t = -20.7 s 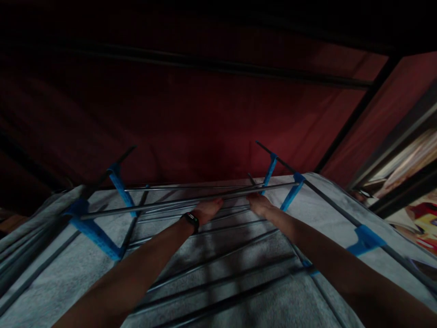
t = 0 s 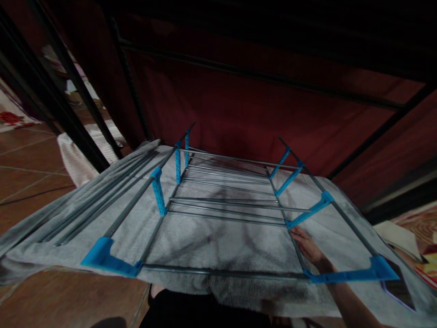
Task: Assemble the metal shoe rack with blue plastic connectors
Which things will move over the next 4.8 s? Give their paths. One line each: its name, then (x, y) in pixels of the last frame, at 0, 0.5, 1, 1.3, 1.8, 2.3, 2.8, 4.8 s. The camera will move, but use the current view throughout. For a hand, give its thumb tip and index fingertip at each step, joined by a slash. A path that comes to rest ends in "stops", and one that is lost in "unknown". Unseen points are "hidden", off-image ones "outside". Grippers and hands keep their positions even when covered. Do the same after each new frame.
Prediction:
thin metal rod: (227, 219) (227, 219) (227, 219) (217, 216) (218, 216) (217, 216) (216, 216) (223, 220)
right hand: (291, 235)/(291, 228) (290, 234)/(290, 227) (290, 230)/(286, 222) (290, 227)/(285, 222) (290, 224)/(287, 222) (288, 225)/(285, 224) (289, 227)/(284, 224) (287, 223)/(289, 232)

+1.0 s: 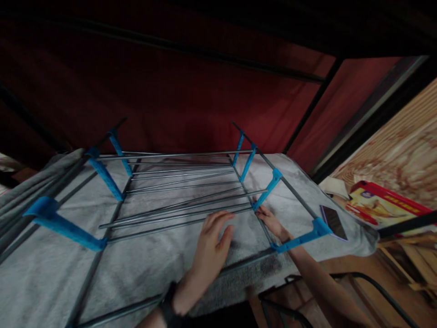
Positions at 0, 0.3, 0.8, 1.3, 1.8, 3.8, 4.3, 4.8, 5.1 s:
thin metal rod: (183, 224) (182, 225) (182, 225) (181, 225) (181, 226) (190, 227) (196, 224) stops
left hand: (228, 226)/(231, 216) (229, 217)/(233, 214) (228, 217)/(235, 217) (228, 217)/(234, 217) (228, 217)/(234, 219) (229, 219)/(235, 218) (146, 243)/(152, 240) (94, 264)/(95, 256) (94, 256)/(95, 256)
right hand: (255, 215)/(252, 208) (255, 213)/(251, 208) (255, 209)/(253, 208) (254, 210)/(251, 210) (255, 212)/(251, 210) (253, 208)/(257, 216) stops

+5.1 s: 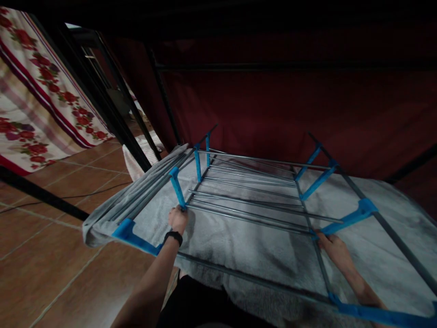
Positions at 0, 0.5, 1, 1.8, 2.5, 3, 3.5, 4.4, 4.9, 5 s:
left hand: (184, 210)/(184, 210) (184, 210)/(186, 209) (185, 211)/(186, 210) (190, 202)/(188, 208) (188, 210)/(187, 211) stops
right hand: (318, 234)/(322, 247) (317, 235)/(315, 241) (317, 237)/(317, 243) (317, 235)/(317, 244) (318, 236)/(319, 245) (318, 235)/(319, 246) (318, 235)/(321, 246) (318, 235)/(320, 246) stops

